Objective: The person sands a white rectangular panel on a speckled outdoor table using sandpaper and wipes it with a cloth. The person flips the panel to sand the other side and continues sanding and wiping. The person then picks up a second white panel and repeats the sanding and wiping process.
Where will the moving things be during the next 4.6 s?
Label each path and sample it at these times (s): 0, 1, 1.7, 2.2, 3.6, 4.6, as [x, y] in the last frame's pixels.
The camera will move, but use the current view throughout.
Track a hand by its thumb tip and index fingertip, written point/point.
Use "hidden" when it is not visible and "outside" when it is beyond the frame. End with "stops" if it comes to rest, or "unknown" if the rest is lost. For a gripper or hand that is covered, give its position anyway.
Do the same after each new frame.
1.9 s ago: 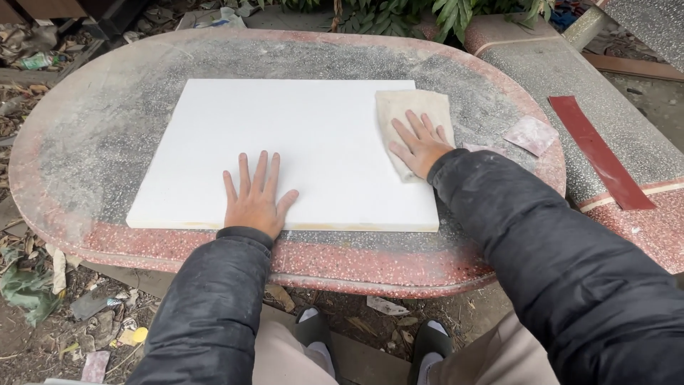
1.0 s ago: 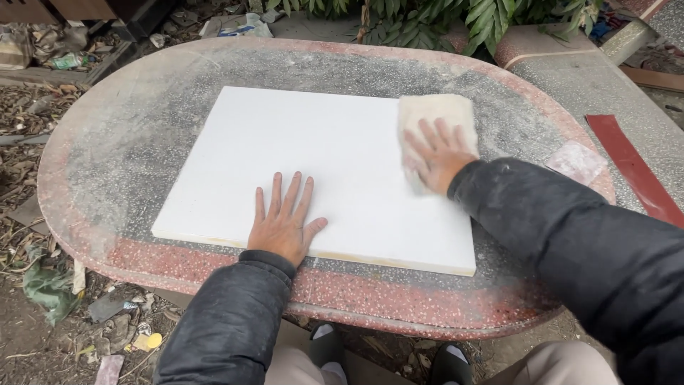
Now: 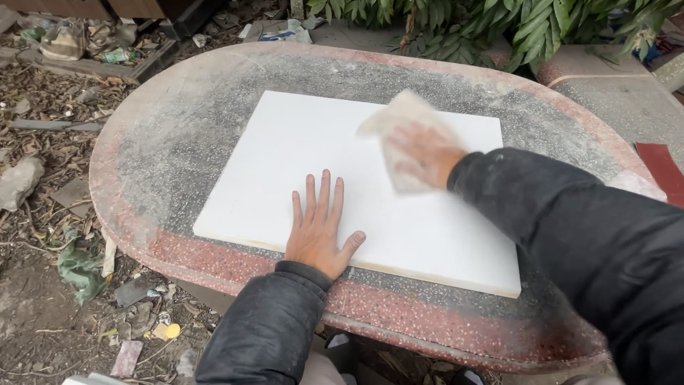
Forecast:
beige wiping cloth: [413, 141] [330, 203] [287, 203] [212, 191] [348, 120] [439, 185]
left hand: [365, 231]/[342, 181] [342, 214]/[343, 184] [296, 211]/[295, 181] [247, 195]/[226, 170] [372, 124]/[361, 101] [470, 209]/[471, 179]
right hand: [397, 167]/[386, 138] [439, 275]/[475, 229] [452, 279]/[487, 231] [450, 279]/[483, 229] [450, 276]/[488, 230] [461, 261]/[515, 219]

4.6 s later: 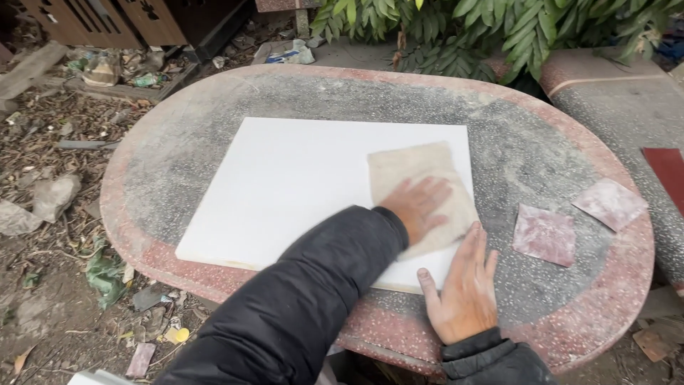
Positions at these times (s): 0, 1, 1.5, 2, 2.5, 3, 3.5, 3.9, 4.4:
white rectangular panel: [337, 195] [337, 195] [337, 195] [337, 195] [337, 195] [337, 195] [337, 195] [337, 195] [329, 209]
beige wiping cloth: [422, 195] [413, 209] [495, 312] outside outside [518, 362] [580, 184] stops
left hand: [447, 219]/[450, 189] [458, 226]/[452, 209] [480, 266]/[509, 265] [367, 338]/[390, 324] outside/[400, 357] outside/[437, 384] outside/[304, 339] [215, 237]/[180, 224] [236, 213]/[210, 202]
right hand: [422, 269]/[475, 229] [434, 294]/[492, 241] [605, 383]/[516, 333] outside outside [567, 352]/[544, 326] [496, 268]/[506, 243] [559, 228]/[607, 248] [541, 241]/[567, 231]

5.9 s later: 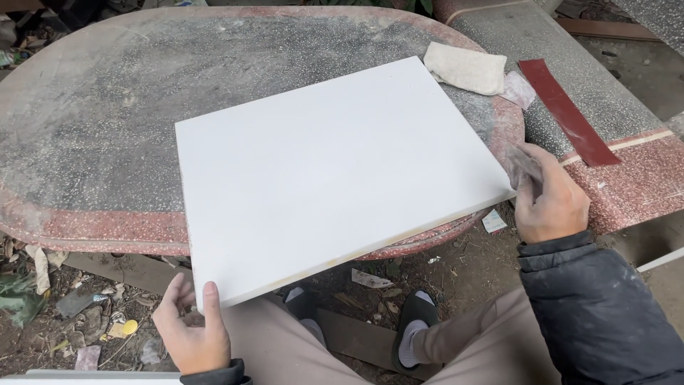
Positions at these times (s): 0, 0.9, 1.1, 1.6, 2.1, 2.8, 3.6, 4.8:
white rectangular panel: [329, 176] [330, 163] [331, 163] [331, 159] [335, 160] [334, 157] [365, 153] [313, 184]
square sandpaper piece with blue-printed back: [525, 167] [481, 172] [380, 229] [477, 167] [401, 214] [428, 193] [375, 223] [408, 183]
left hand: [208, 288]/[178, 275] [232, 256]/[183, 246] [229, 256]/[181, 244] [228, 259]/[182, 247] [230, 256]/[185, 247] [234, 256]/[186, 246] [230, 251]/[185, 242] [230, 268]/[243, 267]
right hand: [525, 172]/[525, 145] [472, 196]/[468, 182] [374, 262]/[367, 235] [468, 192]/[462, 182] [393, 244]/[394, 218] [418, 221]/[414, 219] [367, 253]/[367, 238] [411, 222]/[400, 190]

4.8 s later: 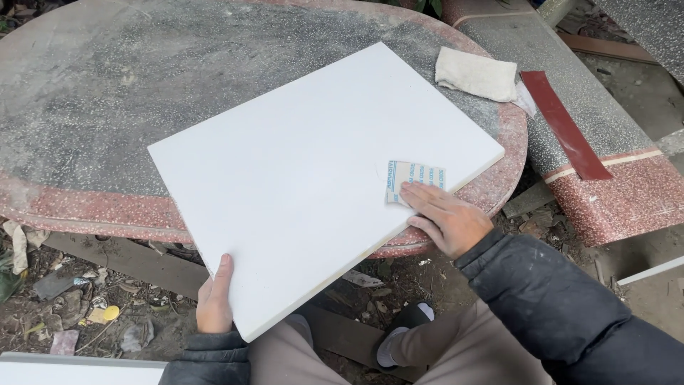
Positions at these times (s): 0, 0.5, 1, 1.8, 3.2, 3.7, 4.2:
white rectangular panel: [318, 176] [320, 176] [319, 174] [332, 163] [327, 164] stops
square sandpaper piece with blue-printed back: [415, 183] [416, 187] [460, 171] [414, 211] [465, 170] [440, 181] [466, 157]
left hand: [226, 257]/[238, 257] [225, 257]/[238, 262] [223, 252]/[216, 269] [240, 203]/[228, 182] [256, 210]/[250, 185] stops
right hand: [412, 222]/[403, 190] [440, 196]/[407, 193] [472, 189]/[458, 162] [442, 215]/[412, 200] [472, 185]/[456, 164] [422, 212]/[414, 184] [461, 173]/[461, 157]

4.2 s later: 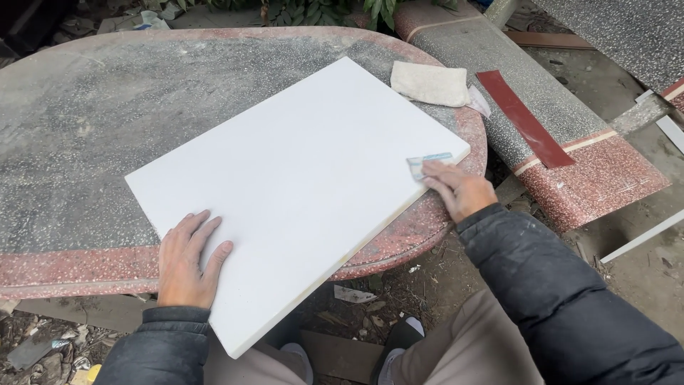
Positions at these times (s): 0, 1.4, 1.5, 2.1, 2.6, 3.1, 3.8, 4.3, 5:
square sandpaper piece with blue-printed back: [430, 167] [471, 138] [483, 136] [424, 183] [393, 215] [434, 169] [383, 222] [408, 185] [409, 197]
right hand: [427, 184]/[425, 168] [473, 141]/[489, 168] [486, 141]/[486, 168] [454, 196]/[431, 173] [417, 224]/[399, 200] [444, 178]/[443, 163] [413, 231]/[388, 209] [426, 202]/[408, 175] [434, 209]/[419, 184]

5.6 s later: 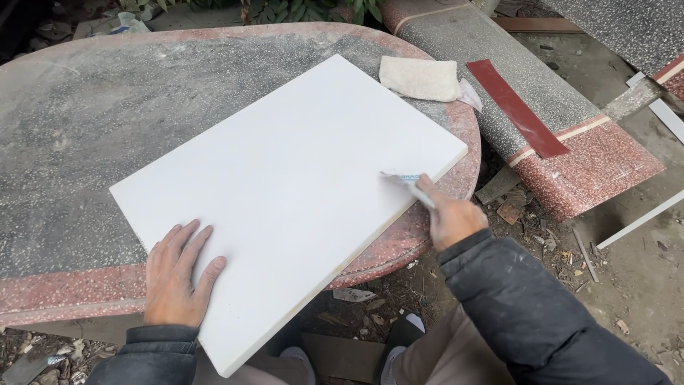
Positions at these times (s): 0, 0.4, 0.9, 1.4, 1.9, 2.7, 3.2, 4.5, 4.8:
square sandpaper piece with blue-printed back: [410, 186] [374, 229] [361, 239] [391, 205] [426, 174] [388, 210] [410, 182] [339, 256] [284, 306]
right hand: [427, 202]/[422, 179] [405, 240]/[385, 213] [397, 249]/[376, 224] [414, 221]/[407, 190] [449, 189]/[439, 164] [411, 221]/[394, 197] [439, 199]/[420, 171] [372, 261]/[350, 241] [325, 308]/[293, 288]

